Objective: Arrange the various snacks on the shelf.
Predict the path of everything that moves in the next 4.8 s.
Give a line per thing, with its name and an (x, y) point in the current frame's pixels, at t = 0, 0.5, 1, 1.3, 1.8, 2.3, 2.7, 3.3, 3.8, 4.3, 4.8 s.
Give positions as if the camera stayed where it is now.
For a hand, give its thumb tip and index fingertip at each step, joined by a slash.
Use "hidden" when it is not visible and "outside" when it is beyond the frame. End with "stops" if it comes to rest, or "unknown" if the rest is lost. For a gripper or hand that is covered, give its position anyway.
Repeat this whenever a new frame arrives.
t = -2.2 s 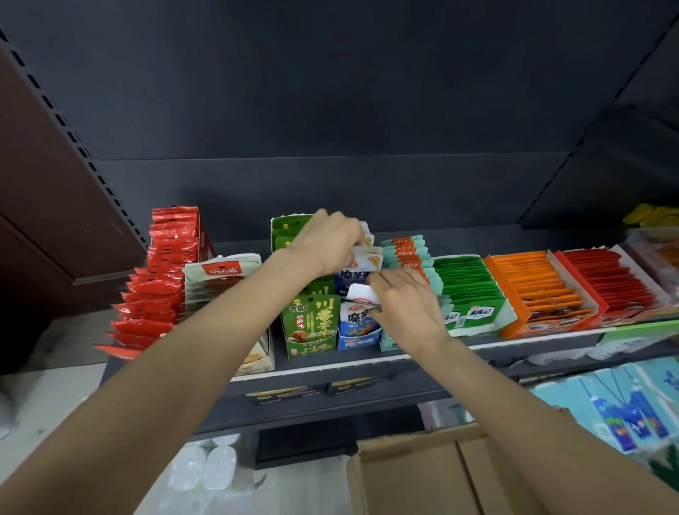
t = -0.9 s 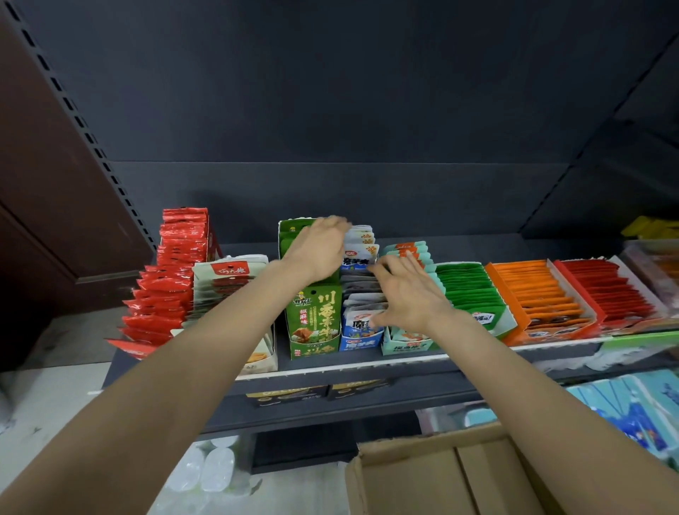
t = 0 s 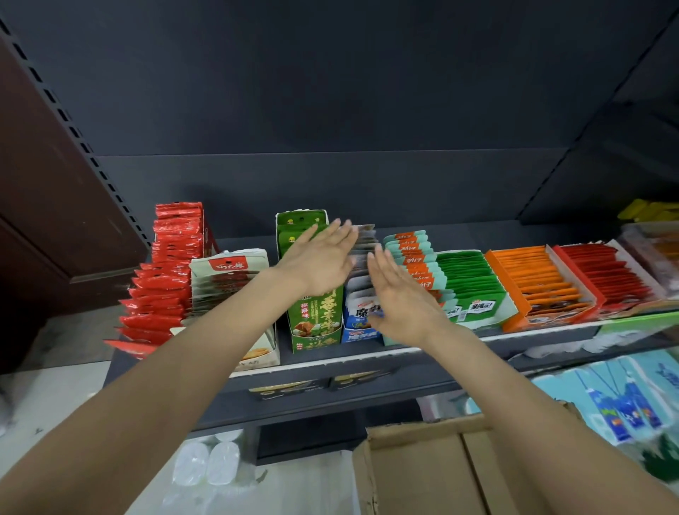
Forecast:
blue and white snack packets: (360, 278) (359, 273) (355, 274) (353, 257) stops
left hand: (354, 254)/(353, 223) (348, 242)/(350, 213) (306, 246)/(313, 230) (291, 265)/(294, 235) (286, 239)/(294, 218) (299, 239)/(300, 232) (297, 256)/(300, 246) (298, 251)/(304, 227) (290, 230)/(295, 235) (293, 228)/(287, 238) (274, 220)/(295, 213)
right hand: (367, 303)/(368, 244) (353, 294)/(361, 228) (349, 290)/(353, 233) (304, 305)/(310, 226) (306, 295)/(307, 255) (311, 325)/(316, 279) (304, 315)/(301, 298) (296, 336)/(313, 328) (317, 282)/(312, 230) (313, 296)/(316, 233) (322, 285)/(315, 220)

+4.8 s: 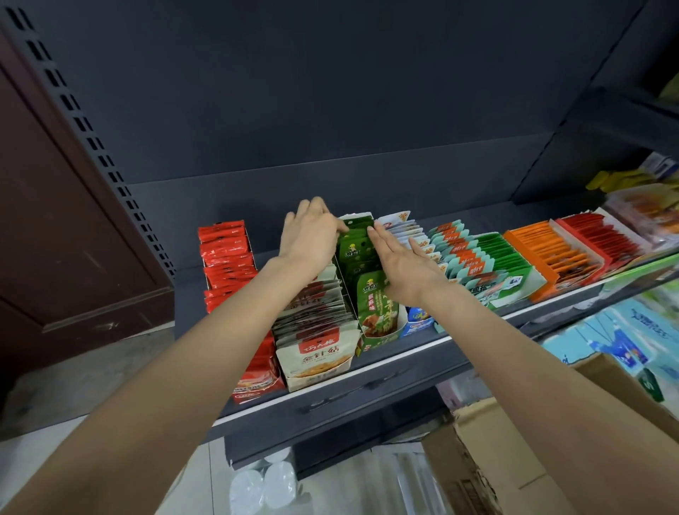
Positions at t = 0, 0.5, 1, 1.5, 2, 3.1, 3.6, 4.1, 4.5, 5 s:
left hand: (333, 227)/(348, 218) (345, 234)/(348, 208) (371, 267)/(367, 245) (357, 245)/(371, 235) (361, 266)/(381, 243) (345, 307)/(395, 277) (293, 273)/(310, 252) (309, 303)/(301, 261) (296, 348)/(305, 303) (293, 346)/(300, 302)
right hand: (387, 284)/(371, 222) (381, 300)/(368, 233) (402, 309)/(409, 280) (406, 311)/(394, 272) (416, 305)/(407, 277) (420, 304)/(403, 254) (389, 286)/(369, 253) (329, 341)/(321, 277) (340, 404)/(328, 369) (321, 401)/(320, 366)

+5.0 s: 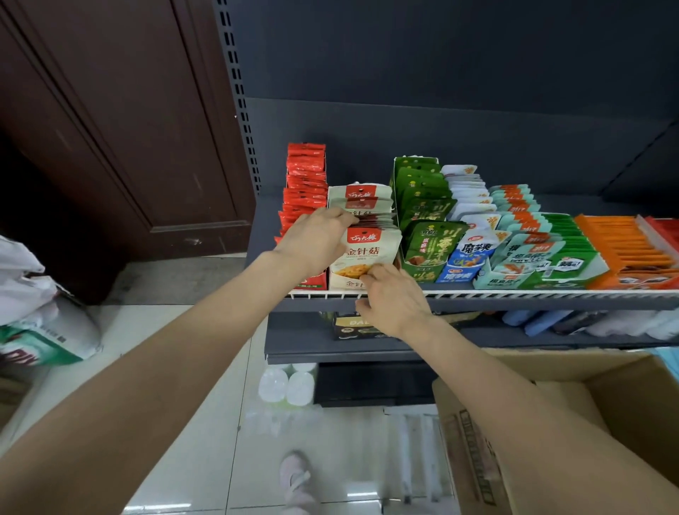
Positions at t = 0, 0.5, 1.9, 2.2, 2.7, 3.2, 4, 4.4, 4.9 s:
left hand: (343, 239)/(356, 209) (345, 239)/(358, 207) (340, 275)/(360, 253) (334, 272)/(367, 250) (327, 280)/(350, 245) (325, 285)/(350, 253) (358, 266)/(348, 209) (368, 257)/(354, 215) (377, 248)/(358, 181)
right hand: (354, 293)/(360, 273) (356, 306)/(358, 271) (391, 228)/(380, 205) (369, 228)/(361, 217) (375, 228)/(364, 219) (385, 227)/(365, 214) (381, 189)/(375, 186) (375, 206)/(372, 196) (382, 205)/(361, 166)

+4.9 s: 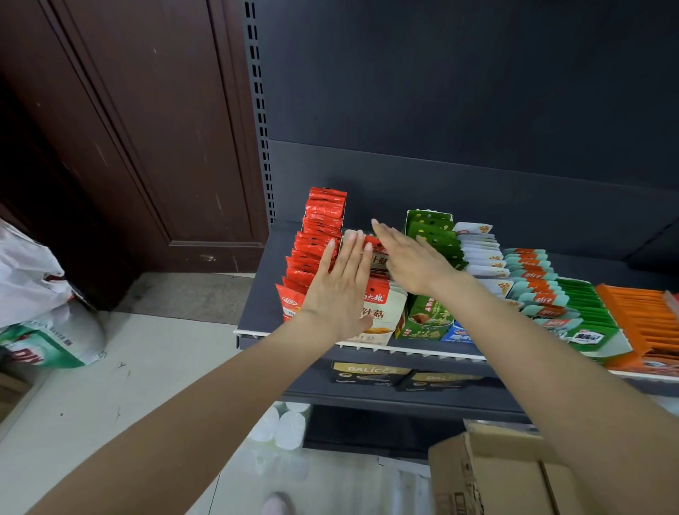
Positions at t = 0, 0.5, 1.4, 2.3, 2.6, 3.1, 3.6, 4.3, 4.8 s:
left hand: (380, 305)/(366, 236) (371, 310)/(353, 236) (370, 279)/(359, 239) (398, 317)/(390, 248) (396, 273)/(387, 240) (396, 275)/(391, 239) (391, 274)/(385, 239) (405, 225)/(407, 201) (401, 226)/(411, 206)
right hand: (390, 259)/(372, 218) (373, 257)/(374, 219) (382, 311)/(395, 251) (439, 323)/(443, 282) (426, 274)/(439, 246) (438, 282)/(449, 256) (414, 274)/(429, 242) (416, 229)/(433, 206) (449, 227)/(431, 224)

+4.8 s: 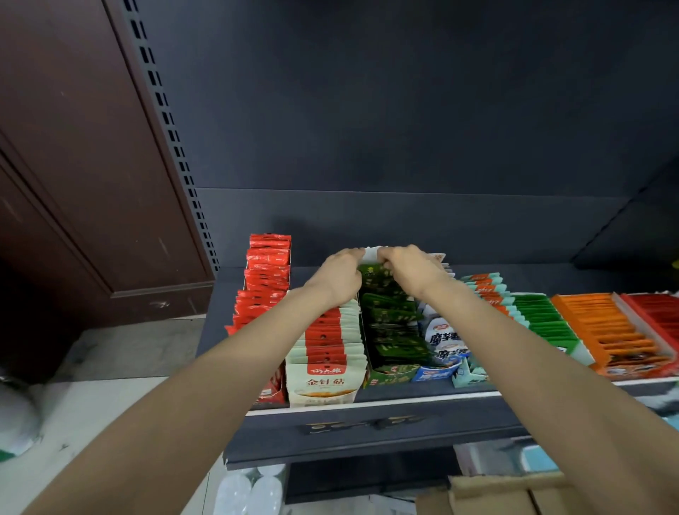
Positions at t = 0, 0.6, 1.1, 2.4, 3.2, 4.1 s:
dark green snack packets: (390, 314) (391, 318) (387, 312) (398, 295) stops
red snack packets: (262, 299) (262, 299) (262, 299) (270, 311) (278, 303) (293, 315)
left hand: (352, 269)/(360, 244) (370, 288)/(373, 260) (376, 287)/(378, 252) (239, 335)/(251, 305) (234, 372)/(237, 340) (252, 275)/(260, 256)
right hand: (402, 263)/(383, 260) (400, 370)/(393, 293) (395, 329)/(403, 261) (246, 375)/(256, 297) (239, 413)/(245, 375) (271, 257)/(276, 230)

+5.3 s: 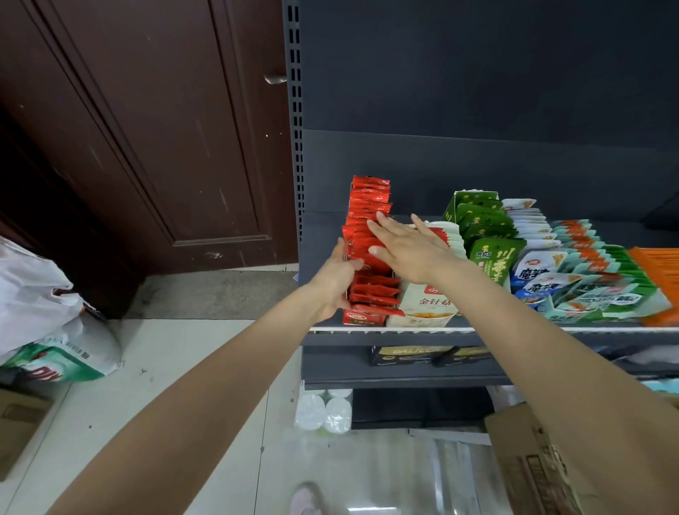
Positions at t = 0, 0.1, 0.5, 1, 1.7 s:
left hand: (366, 256)/(353, 236) (363, 247)/(337, 228) (362, 241)/(351, 225) (365, 252)/(368, 248) (376, 255)/(373, 221)
right hand: (370, 245)/(371, 215) (372, 250)/(376, 212) (366, 292)/(374, 230) (372, 282)/(374, 227) (372, 299)/(381, 231)

